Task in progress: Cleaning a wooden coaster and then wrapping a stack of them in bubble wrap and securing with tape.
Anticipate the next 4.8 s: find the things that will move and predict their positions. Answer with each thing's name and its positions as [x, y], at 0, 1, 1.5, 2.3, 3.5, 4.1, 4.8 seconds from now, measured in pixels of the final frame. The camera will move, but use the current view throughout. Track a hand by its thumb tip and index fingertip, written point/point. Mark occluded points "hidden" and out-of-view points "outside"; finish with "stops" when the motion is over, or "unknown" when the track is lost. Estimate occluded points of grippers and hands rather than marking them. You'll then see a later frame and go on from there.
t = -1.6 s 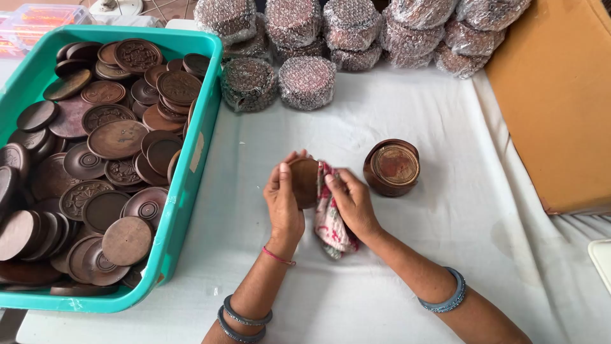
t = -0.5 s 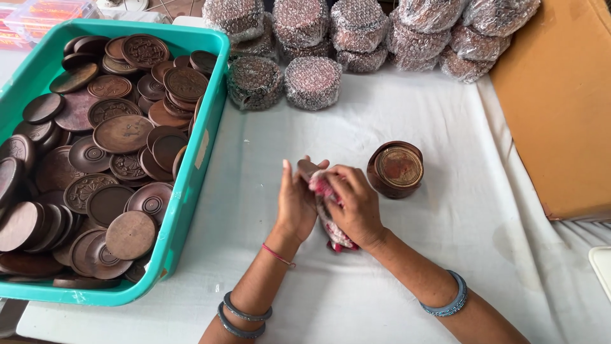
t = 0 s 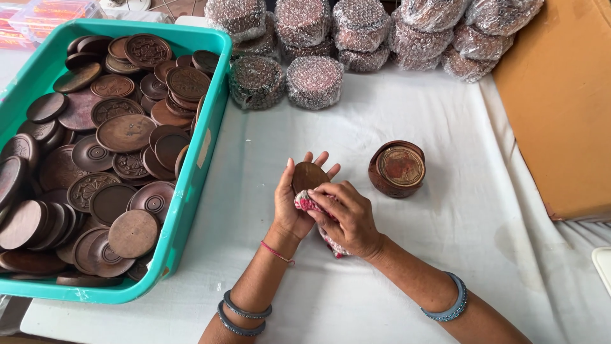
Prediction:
round wooden coaster: [310, 183] [309, 181] [322, 178] [325, 180] [398, 160] [406, 162] [414, 164]
red and white floral cloth: [320, 215] [329, 212] [329, 220] [329, 220] [341, 221] [339, 222] [327, 221]
left hand: [287, 160]/[312, 152] [286, 165]/[300, 148] [309, 173]/[331, 163] [301, 168]/[337, 160] [388, 149]/[384, 137] [388, 147]/[383, 141] [320, 215]/[325, 172]
right hand: [307, 211]/[309, 192] [318, 195]/[319, 168] [320, 204]/[317, 183] [321, 204]/[318, 179] [328, 199]/[335, 194] [328, 195]/[332, 187] [325, 207]/[327, 179]

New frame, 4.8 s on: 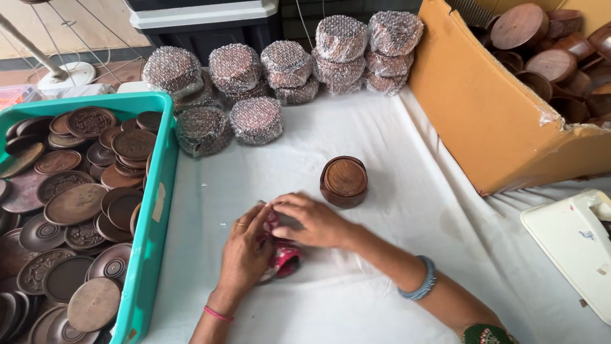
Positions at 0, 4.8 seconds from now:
red and white floral cloth: [280, 248] [206, 248]
left hand: [272, 244]/[267, 202] [265, 330]/[275, 321]
right hand: [275, 235]/[273, 208] [369, 215]/[371, 202]

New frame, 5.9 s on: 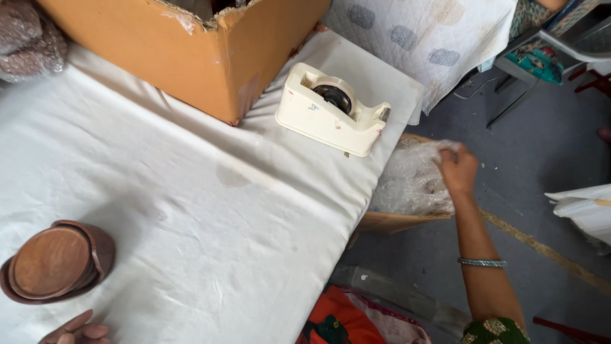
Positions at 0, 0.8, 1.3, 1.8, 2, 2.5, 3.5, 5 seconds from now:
bubble wrap sheet: [430, 164] [143, 275] [90, 316] [110, 335] outside [91, 332] outside hidden
right hand: [439, 152]/[439, 149] [148, 218]/[151, 231] [79, 231]/[78, 239] outside/[2, 308] outside/[78, 318] [89, 260]/[106, 261] outside/[36, 343] [418, 172]/[420, 167]

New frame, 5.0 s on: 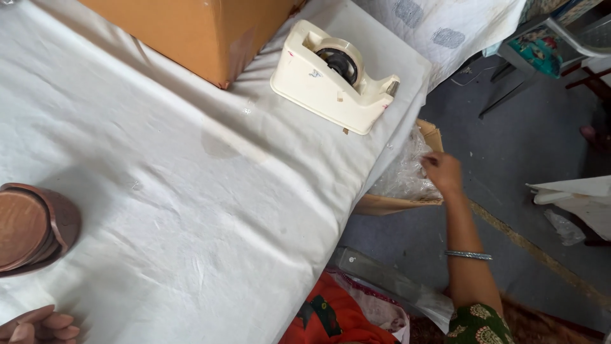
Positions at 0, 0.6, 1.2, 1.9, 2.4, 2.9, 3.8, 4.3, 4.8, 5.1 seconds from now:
bubble wrap sheet: [414, 164] [438, 151] [308, 228] [59, 297] [66, 296] [68, 267] [42, 327] [101, 275] [98, 278] [129, 260]
left hand: [29, 316]/[50, 306] [20, 314]/[45, 302] [190, 320]/[151, 261] outside/[9, 315] [51, 338]/[27, 295] [21, 326]/[43, 315] outside/[5, 329] [41, 329]/outside outside outside
right hand: [417, 162]/[419, 156] [452, 150]/[450, 148] [312, 195]/[312, 193] [94, 253]/[89, 244] [73, 276]/[86, 269] [89, 220]/[92, 221] [94, 338]/[53, 313] [101, 213]/[101, 226] [108, 194]/[112, 200] [119, 186]/[109, 199]

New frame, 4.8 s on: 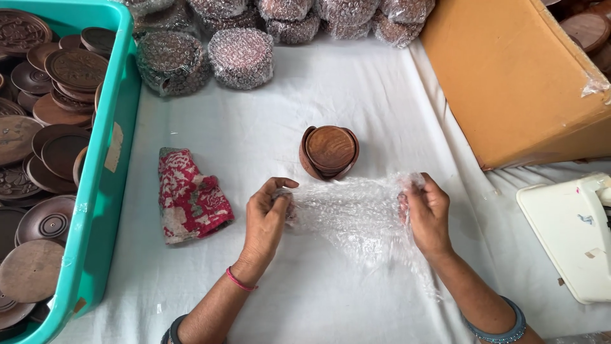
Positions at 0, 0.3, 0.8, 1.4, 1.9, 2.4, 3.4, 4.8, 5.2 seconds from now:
bubble wrap sheet: [358, 220] [366, 225] [350, 236] [346, 230] [354, 237] [332, 201] [324, 166] [331, 167] [330, 166]
left hand: [285, 198]/[296, 189] [290, 201]/[292, 177] [320, 206]/[322, 210] [297, 190]/[301, 203] [334, 223]/[325, 186] [283, 159]/[285, 165] [262, 124]/[258, 119] [325, 195]/[306, 126] [329, 194]/[308, 126]
right hand: [406, 185]/[401, 189] [407, 184]/[395, 186] [373, 215]/[371, 199] [385, 196]/[383, 186] [377, 207]/[372, 202] [384, 163]/[382, 157] [317, 175]/[333, 123] [334, 190]/[347, 117] [330, 156]/[347, 119]

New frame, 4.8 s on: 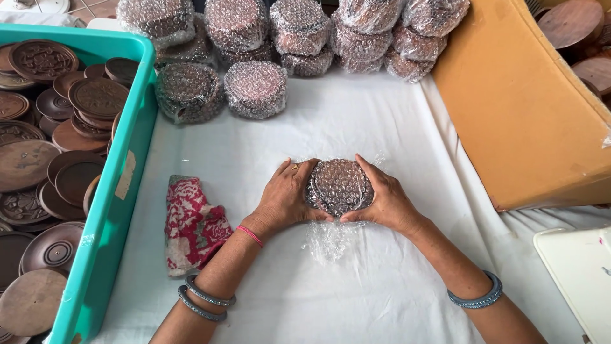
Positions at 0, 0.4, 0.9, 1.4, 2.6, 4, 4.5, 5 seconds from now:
left hand: [332, 229]/[317, 161] [336, 229]/[319, 161] [337, 225]/[319, 160] [334, 194]/[318, 164] [322, 176]/[322, 161] [329, 178]/[322, 169] [337, 212]/[324, 163] [324, 236]/[319, 165]
right hand: [341, 224]/[357, 154] [339, 192]/[357, 156] [338, 191]/[351, 158] [340, 187]/[350, 157] [337, 186]/[346, 165] [338, 178]/[344, 173] [348, 205]/[353, 164] [350, 239]/[357, 167]

